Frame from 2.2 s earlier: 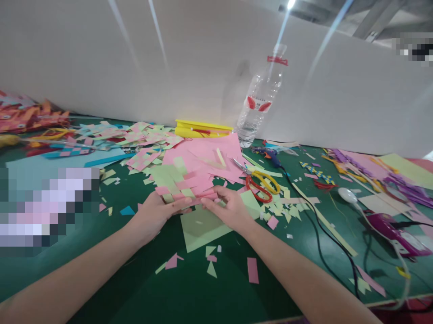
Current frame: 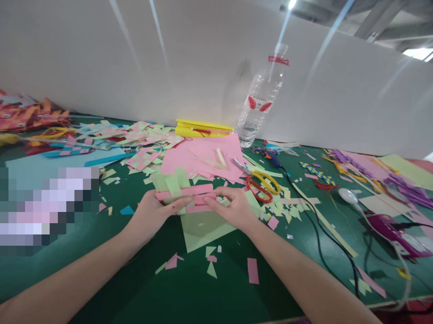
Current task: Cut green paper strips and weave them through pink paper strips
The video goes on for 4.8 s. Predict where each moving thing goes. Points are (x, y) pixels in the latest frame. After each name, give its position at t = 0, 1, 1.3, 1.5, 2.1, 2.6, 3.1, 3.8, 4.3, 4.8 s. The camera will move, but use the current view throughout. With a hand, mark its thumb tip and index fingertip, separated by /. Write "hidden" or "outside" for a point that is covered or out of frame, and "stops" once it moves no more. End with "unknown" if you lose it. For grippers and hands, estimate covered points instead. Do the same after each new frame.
woven pink and green paper strips: (184, 193) (185, 195) (189, 196) (189, 199) (190, 199) (193, 205) (201, 197) (201, 219) (198, 226) (201, 226)
left hand: (192, 199)/(190, 199) (190, 200)/(188, 202) (189, 197)/(184, 205) (188, 193)/(188, 198) (192, 197)/(193, 199) (196, 203)/(195, 207) (188, 188)/(190, 184) (195, 200)/(197, 195) (198, 204)/(201, 201) (196, 203)/(198, 202)
right hand: (206, 199)/(206, 204) (201, 205)/(201, 192) (206, 196)/(203, 197) (204, 200)/(201, 200) (200, 203)/(199, 195) (194, 208)/(196, 216) (203, 196)/(206, 200) (206, 192)/(208, 192) (204, 198)/(208, 205) (205, 195)/(204, 199)

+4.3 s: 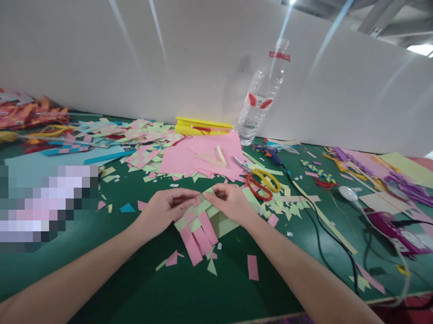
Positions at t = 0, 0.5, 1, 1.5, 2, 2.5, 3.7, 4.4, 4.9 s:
woven pink and green paper strips: (198, 223) (201, 223) (199, 221) (199, 224) (200, 224) (197, 221) (199, 222) (196, 205) (189, 199)
left hand: (198, 201)/(201, 198) (196, 200)/(198, 199) (198, 201)/(197, 198) (201, 209)/(200, 201) (204, 212)/(203, 202) unknown
right hand: (204, 195)/(208, 202) (205, 192)/(204, 197) (206, 193)/(202, 195) (203, 198)/(200, 197) (203, 198)/(200, 197) (206, 194)/(204, 195) (204, 196)/(204, 199) (207, 196)/(203, 198) (198, 209)/(201, 181)

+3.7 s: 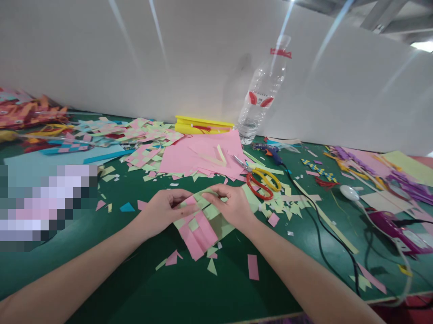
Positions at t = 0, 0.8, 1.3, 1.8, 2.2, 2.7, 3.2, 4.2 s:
woven pink and green paper strips: (199, 221) (196, 204) (188, 198) (188, 196) (187, 196) (189, 197) (190, 195) (195, 198)
left hand: (199, 207)/(195, 210) (198, 203)/(195, 198) (192, 197)/(191, 197) (191, 195)/(191, 191) (192, 196)/(192, 195) (193, 195)/(191, 197) (195, 203)/(193, 196) (195, 209)/(196, 207)
right hand: (203, 195)/(204, 199) (206, 195)/(203, 197) (198, 208)/(201, 180) (201, 201)/(200, 198) (202, 201)/(203, 199) (202, 202)/(203, 201) (205, 200)/(205, 202) (203, 206)/(204, 209)

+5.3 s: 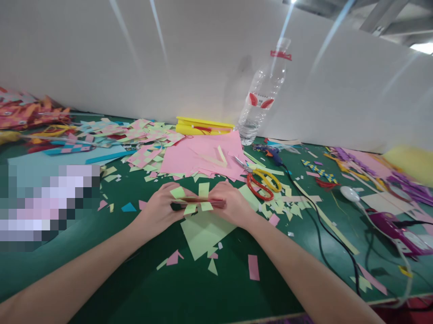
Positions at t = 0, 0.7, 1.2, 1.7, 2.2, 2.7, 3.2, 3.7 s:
woven pink and green paper strips: (196, 200) (185, 197) (185, 198) (183, 197) (183, 197) (194, 202) (205, 198) (210, 216)
right hand: (203, 205)/(206, 209) (202, 200)/(198, 201) (203, 199)/(198, 201) (202, 204)/(201, 200) (200, 207)/(200, 198) (198, 207)/(200, 211) (203, 200)/(199, 196) (205, 197)/(212, 203)

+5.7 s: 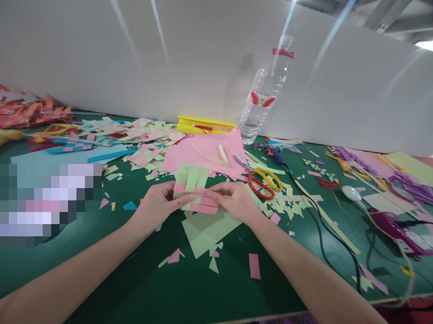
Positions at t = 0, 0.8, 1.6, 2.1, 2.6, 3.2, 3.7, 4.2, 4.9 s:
woven pink and green paper strips: (196, 191) (195, 190) (189, 197) (189, 197) (184, 193) (189, 197) (191, 198) (201, 214) (210, 217)
left hand: (196, 194)/(192, 195) (197, 198)/(188, 203) unknown
right hand: (206, 195)/(204, 195) (206, 197)/(205, 194) (205, 203)/(210, 210) (203, 203)/(216, 210) (204, 209)/(206, 205) (206, 196)/(202, 190) (206, 198)/(201, 199) (200, 204)/(198, 191) (206, 191)/(209, 194)

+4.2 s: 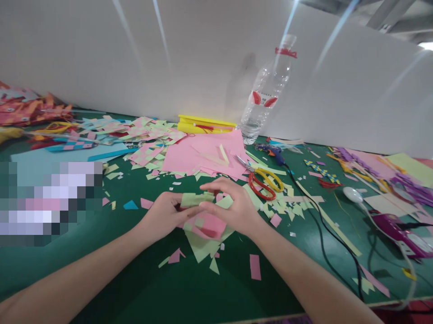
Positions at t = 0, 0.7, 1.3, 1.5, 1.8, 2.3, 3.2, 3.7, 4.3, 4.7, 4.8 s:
woven pink and green paper strips: (202, 214) (211, 217) (210, 218) (214, 211) (219, 207) (219, 205) (206, 183) (200, 176) (193, 185) stops
left hand: (203, 206)/(190, 221) (199, 199)/(201, 202) (202, 201)/(203, 199) (200, 196)/(203, 193) (198, 197)/(199, 194) (199, 199)/(199, 203) (189, 184)/(189, 188) (184, 180)/(184, 184) (200, 197)/(194, 187) (198, 199)/(191, 192) (198, 198)/(192, 191)
right hand: (201, 204)/(199, 191) (208, 192)/(210, 194) (209, 191)/(208, 194) (214, 184)/(214, 193) (221, 179)/(222, 188) (220, 179)/(218, 187) (223, 174)/(218, 165) (210, 190)/(208, 187) (204, 199)/(214, 209) stops

